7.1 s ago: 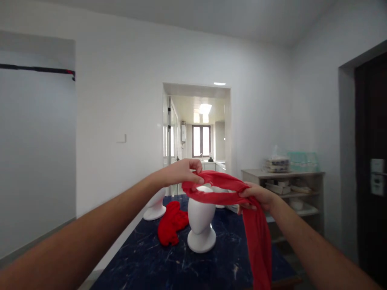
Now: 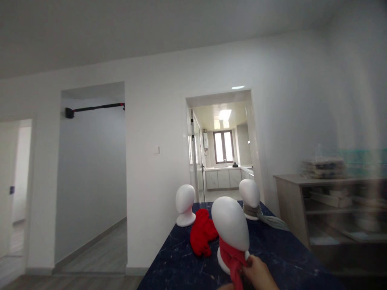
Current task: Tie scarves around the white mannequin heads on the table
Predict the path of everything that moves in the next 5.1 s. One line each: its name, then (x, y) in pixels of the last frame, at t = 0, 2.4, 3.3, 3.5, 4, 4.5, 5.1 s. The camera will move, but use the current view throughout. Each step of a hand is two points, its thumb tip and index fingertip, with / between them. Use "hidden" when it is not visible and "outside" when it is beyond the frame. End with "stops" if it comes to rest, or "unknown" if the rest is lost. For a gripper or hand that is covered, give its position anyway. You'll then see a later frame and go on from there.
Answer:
white mannequin head: (231, 232) (285, 206) (262, 212) stops
coral red scarf: (233, 259) (291, 234) (285, 246) (286, 245) (281, 244) stops
right hand: (239, 266)/(242, 268) (287, 224)/(295, 216) (260, 226)/(272, 218) (261, 227)/(273, 219) (260, 252)/(256, 243) (260, 258)/(254, 249) (262, 265)/(254, 253)

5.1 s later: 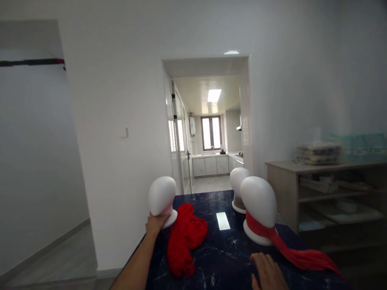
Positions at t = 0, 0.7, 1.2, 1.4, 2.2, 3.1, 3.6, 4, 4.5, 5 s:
white mannequin head: (162, 201) (200, 223) (220, 250) (219, 249) (222, 250) (218, 254) stops
bright red scarf: (186, 238) (186, 238) (186, 238) (186, 238) (186, 238) (174, 256) outside outside outside outside
left hand: (168, 214)/(154, 212) (212, 240)/(198, 224) (229, 280)/(214, 251) outside/(202, 257) (221, 270)/(213, 246) (163, 283)/(162, 281) unknown
right hand: (259, 273)/(250, 260) (259, 266)/(250, 255) (258, 263)/(250, 250) (259, 262)/(252, 250) (221, 270)/(222, 247) unknown

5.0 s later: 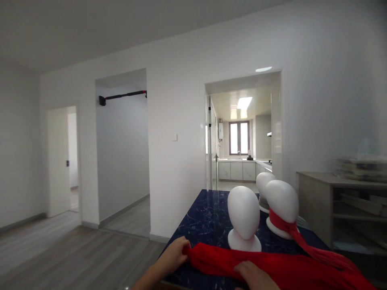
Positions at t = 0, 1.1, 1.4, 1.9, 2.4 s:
bright red scarf: (266, 267) (243, 268) (233, 262) (229, 263) (226, 260)
left hand: (185, 259)/(189, 256) (195, 222)/(199, 224) (194, 227)/(196, 225) (197, 230)/(199, 225) (195, 252)/(200, 246)
right hand: outside/(231, 276) (213, 242)/(214, 239) (214, 238)/(219, 248) (215, 231)/(217, 238) (218, 233)/(212, 234)

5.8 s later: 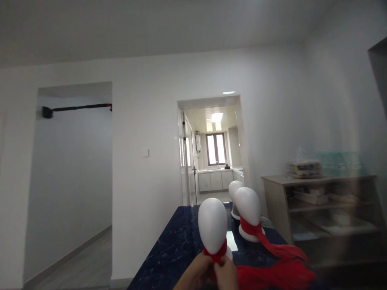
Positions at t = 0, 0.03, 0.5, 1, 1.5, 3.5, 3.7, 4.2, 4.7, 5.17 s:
white mannequin head: (213, 230) (213, 230) (213, 230) (213, 230) (213, 230) (213, 230) (204, 238) (205, 236) (231, 237) (264, 237)
bright red scarf: (242, 273) (242, 274) (222, 264) (219, 262) (216, 265) (214, 272) (218, 270) (242, 268) (281, 281) (315, 260)
left hand: (224, 262)/(224, 256) (223, 261)/(223, 256) (213, 267)/(217, 260) (207, 256)/(208, 254) (193, 237)/(193, 239) (214, 288)/(209, 274) (213, 268)/(197, 242) (214, 250)/(199, 236) (238, 249)/(225, 236) (274, 251)/(251, 234)
right hand: (218, 262)/(215, 263) (220, 261)/(217, 263) (232, 262)/(229, 263) (234, 264)/(231, 263) (232, 266)/(230, 265) (222, 284)/(218, 286) (227, 288)/(222, 281) (267, 282)/(273, 288) outside (333, 254)/(329, 254)

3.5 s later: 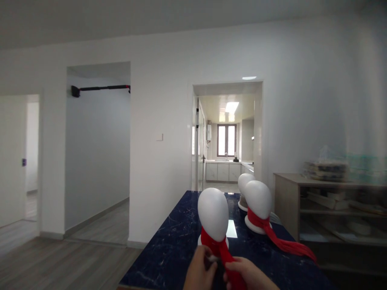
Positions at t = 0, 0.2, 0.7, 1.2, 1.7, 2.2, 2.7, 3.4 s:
white mannequin head: (213, 221) (214, 221) (214, 220) (239, 225) (273, 230) (270, 228) stops
bright red scarf: (223, 252) (227, 252) (253, 255) (297, 275) (337, 262) (279, 254) stops
left hand: (218, 265)/(214, 253) (218, 249)/(204, 224) (220, 233)/(206, 219) (244, 236)/(231, 223) (281, 245)/(258, 225) (233, 251)/(225, 232) (200, 238)/(197, 230) (200, 239)/(197, 230)
right hand: (226, 263)/(222, 265) (230, 268)/(225, 261) (272, 271)/(277, 278) outside (347, 259)/(341, 259) unknown

